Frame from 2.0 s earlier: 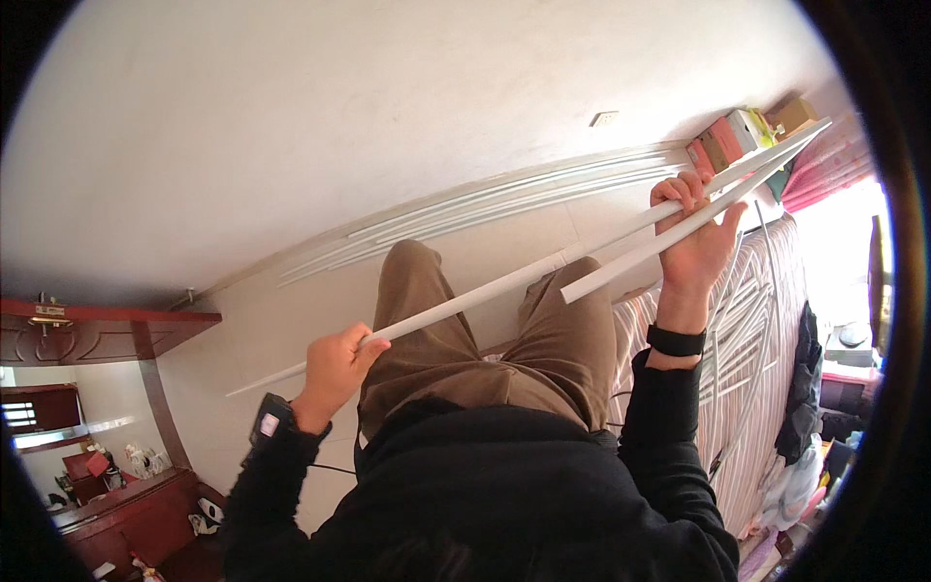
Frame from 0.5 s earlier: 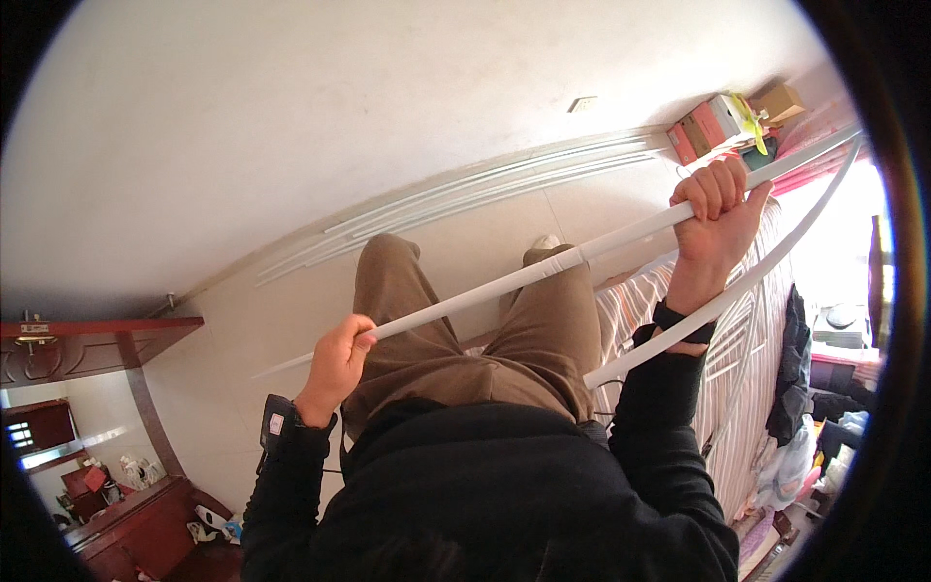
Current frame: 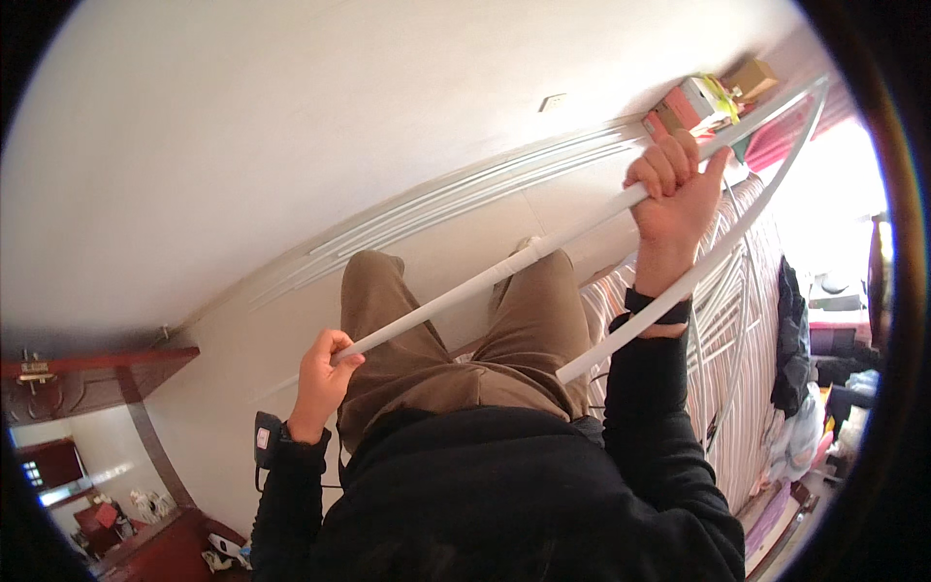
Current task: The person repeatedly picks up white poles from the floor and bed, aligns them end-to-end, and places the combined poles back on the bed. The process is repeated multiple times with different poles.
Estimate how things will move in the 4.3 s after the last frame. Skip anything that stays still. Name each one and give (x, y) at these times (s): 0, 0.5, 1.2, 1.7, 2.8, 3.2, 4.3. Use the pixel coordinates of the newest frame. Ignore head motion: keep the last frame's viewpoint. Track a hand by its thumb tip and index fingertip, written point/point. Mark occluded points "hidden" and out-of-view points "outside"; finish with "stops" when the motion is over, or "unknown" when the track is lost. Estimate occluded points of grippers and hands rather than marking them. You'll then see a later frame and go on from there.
white folding pole: (596, 215) (585, 208) (566, 193) (545, 177) (560, 178) (536, 89) (399, 154)
left hand: (354, 347)/(349, 348) (363, 356)/(355, 354) (366, 357)/(361, 360) (363, 353)/(364, 360) (376, 357)/(370, 349) (359, 250)/(324, 262) (68, 103)/(174, 125)
right hand: (728, 142)/(694, 173) (705, 131)/(670, 162) (678, 123)/(643, 146) (667, 99)/(626, 124) (691, 82)/(660, 95) (649, 38)/(638, 49) (510, 155)/(485, 180)

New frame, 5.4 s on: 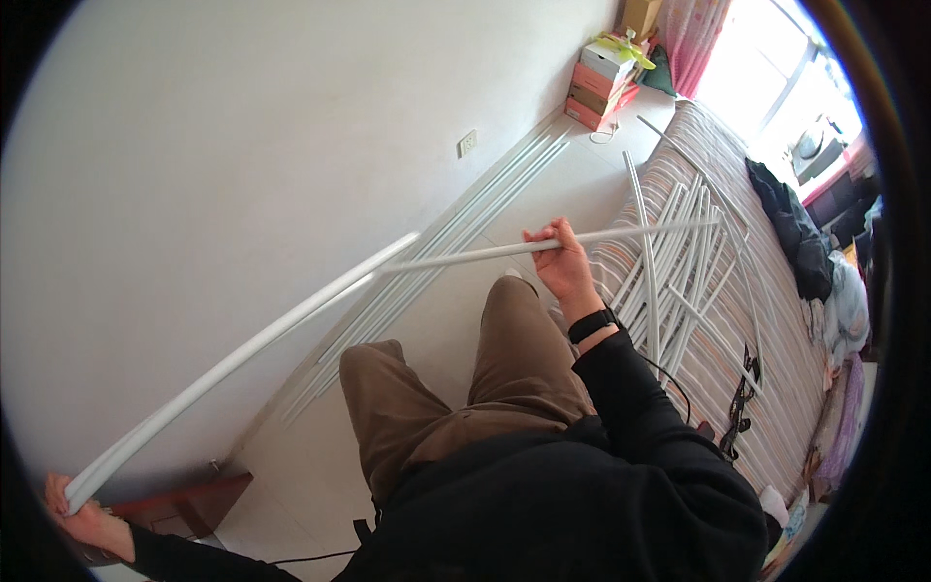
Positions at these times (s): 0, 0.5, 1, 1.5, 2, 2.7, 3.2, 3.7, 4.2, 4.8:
white folding pole: (327, 298) (310, 313) (445, 298) (452, 373) (639, 238) (593, 276) (620, 267) (626, 276) (633, 283) hidden
white folding pole: (749, 291) (749, 291) (749, 291) (749, 291) (749, 291) (746, 292) (698, 194) (695, 185) (695, 179) (686, 171)
bundle of white poles: (676, 269) (676, 269) (676, 269) (676, 269) (676, 269) (676, 269) (699, 205) (688, 222) (678, 242) (667, 261)
right hand: (566, 219)/(553, 223) (410, 345)/(392, 305) (512, 418)/(493, 344) (534, 405)/(537, 393) (627, 253)/(628, 244) (702, 377)/(718, 379) (673, 334)/(691, 321) (653, 327)/(683, 318) (682, 229)/(695, 218) (649, 219)/(653, 222)

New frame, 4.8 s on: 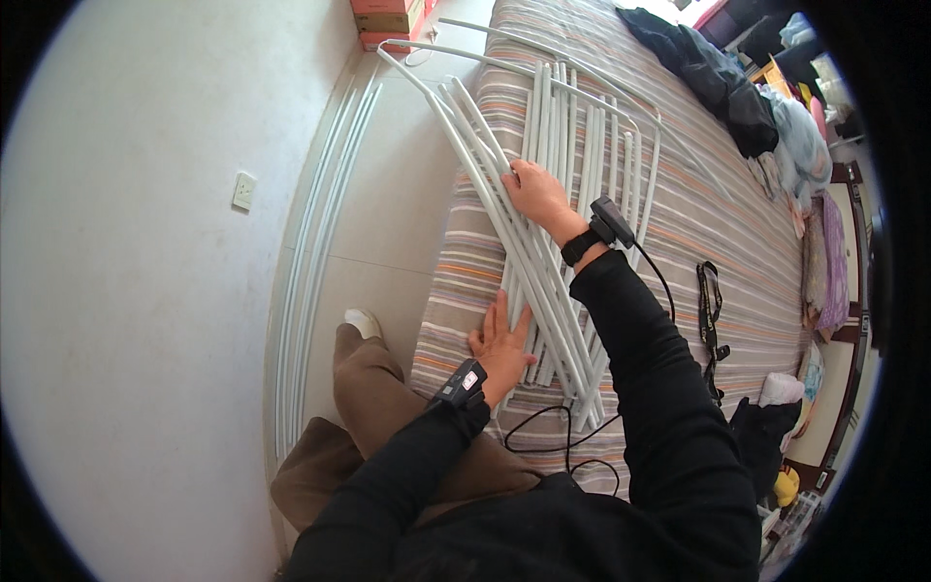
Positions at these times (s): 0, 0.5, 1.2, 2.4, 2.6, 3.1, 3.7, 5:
white folding pole: (538, 77) (512, 59) (631, 77) (538, 141) (554, 151) (574, 205) (601, 260) (586, 215)
left hand: (531, 363)/(527, 306) (534, 363)/(525, 303) (531, 361)/(526, 298) (394, 223)/(381, 203) (411, 200)/(378, 181) (446, 287)/(446, 275) (525, 319)/(476, 299) (561, 319)/(509, 241)
right hand: (505, 177)/(514, 172) (527, 158)/(546, 174) (598, 196)/(595, 215) (584, 434)/(592, 429) (602, 428)/(610, 426) (706, 249)/(715, 234) (602, 227)/(629, 187) (585, 274)/(596, 262)

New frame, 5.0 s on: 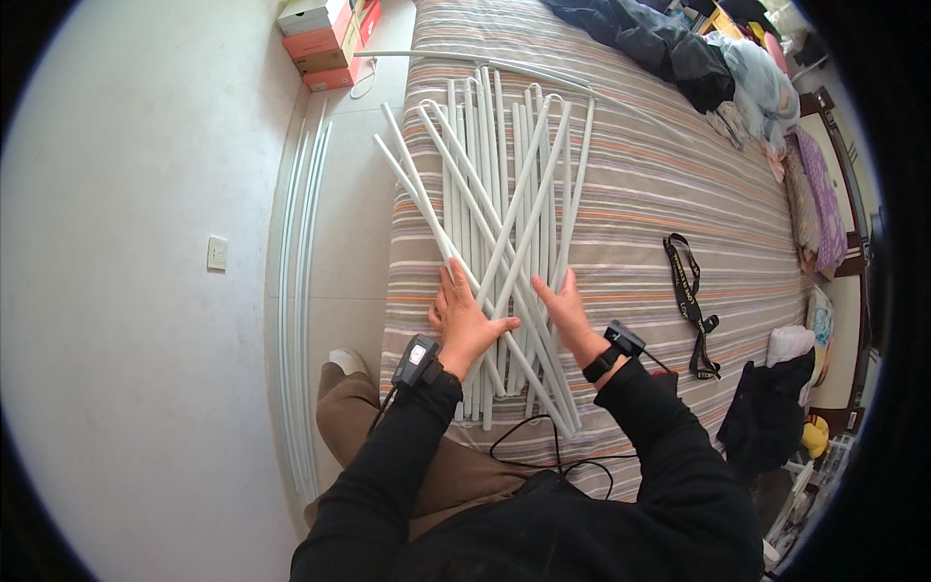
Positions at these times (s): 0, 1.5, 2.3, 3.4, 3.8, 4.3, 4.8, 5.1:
white folding pole: (524, 218) (516, 191) hidden hidden hidden hidden hidden hidden
white folding pole: (538, 73) (518, 71) (538, 67) (505, 58) (519, 57) (523, 80) (522, 59) (547, 172)
bundle of white poles: (499, 247) (494, 221) (503, 242) (504, 227) (503, 213) (499, 214) (494, 213) (493, 198)
left hand: (518, 327)/(450, 261) (524, 325)/(503, 257) (531, 324)/(486, 261) (500, 305)/(491, 285) (415, 217)/(421, 224) (323, 75)/(328, 91) (501, 37)/(521, 29) (530, 262)/(562, 251)
right hand: (537, 277)/(552, 261) (610, 145)/(593, 86) (501, 290)/(545, 249) (499, 304)/(553, 248) (474, 320)/(537, 259) (473, 335)/(537, 272) (462, 324)/(525, 266) (455, 309)/(506, 275)

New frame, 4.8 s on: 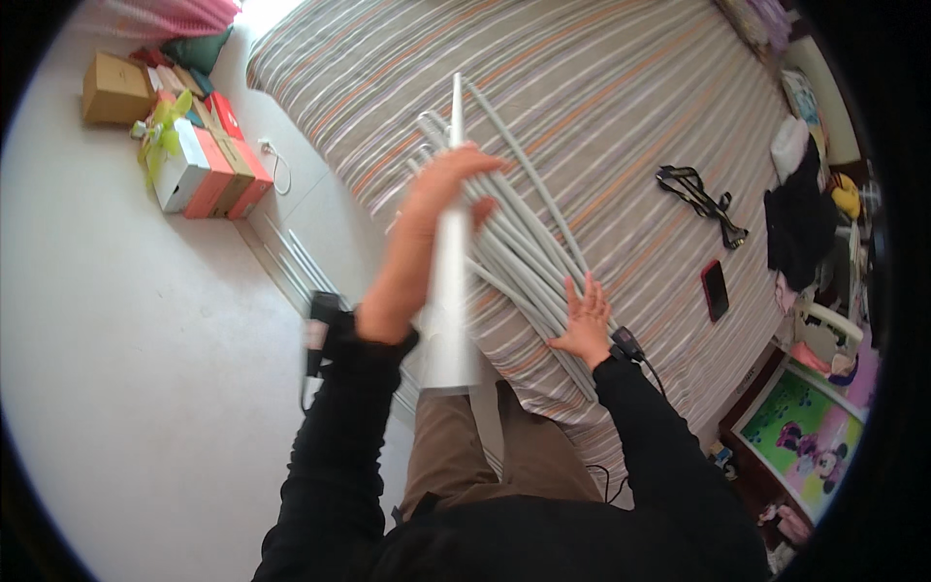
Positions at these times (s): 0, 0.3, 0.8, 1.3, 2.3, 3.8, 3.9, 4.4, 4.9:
white folding pole: (458, 124) (549, 202) (550, 216) (543, 201) (542, 216) hidden hidden hidden (544, 196)
bundle of white poles: (516, 247) (522, 256) (531, 274) (531, 268) (537, 264) (689, 292) (688, 287) (558, 277) (546, 268)
left hand: (483, 209)/(490, 173) (580, 289)/(597, 262) (573, 291)/(589, 272) (579, 286)/(592, 263) (548, 268)/(532, 253) (673, 337)/(668, 269) (684, 336)/(668, 266) (575, 297)/(572, 285) (567, 297)/(518, 293)
right hand: (552, 343)/(571, 278) (542, 340)/(560, 290) (557, 361)/(567, 329) (561, 326)/(601, 271) (550, 284)/(556, 252) (671, 306)/(670, 235) (676, 291)/(671, 228) (585, 306)/(578, 271) (566, 290)/(587, 236)

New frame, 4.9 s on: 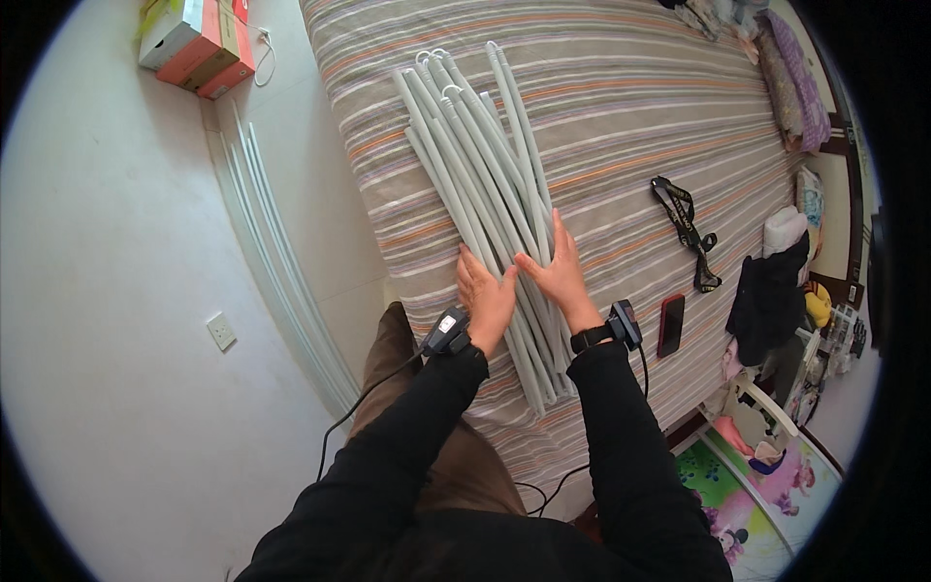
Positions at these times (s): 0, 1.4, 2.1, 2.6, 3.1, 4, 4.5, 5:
white folding pole: (528, 145) (532, 181) (524, 167) hidden hidden hidden hidden hidden
bundle of white poles: (502, 226) (495, 243) (493, 271) stops
long white pole: (298, 284) (298, 284) (298, 284) (298, 284) (298, 284) (364, 337) (346, 374) (340, 477)
left hand: (514, 268)/(461, 247) (485, 284)/(445, 242) (388, 375)/(366, 356) (345, 386)/(347, 383) (364, 389)/(367, 387) (362, 428)/(366, 420) (356, 424)/(349, 420) (375, 484)/(376, 488)
right hand: (516, 259)/(559, 211) (503, 252)/(552, 185) (486, 265)/(529, 196) (361, 443)/(348, 432) (357, 423)/(356, 416) (359, 327)/(359, 328) (359, 379)/(358, 379) (366, 482)/(359, 482)

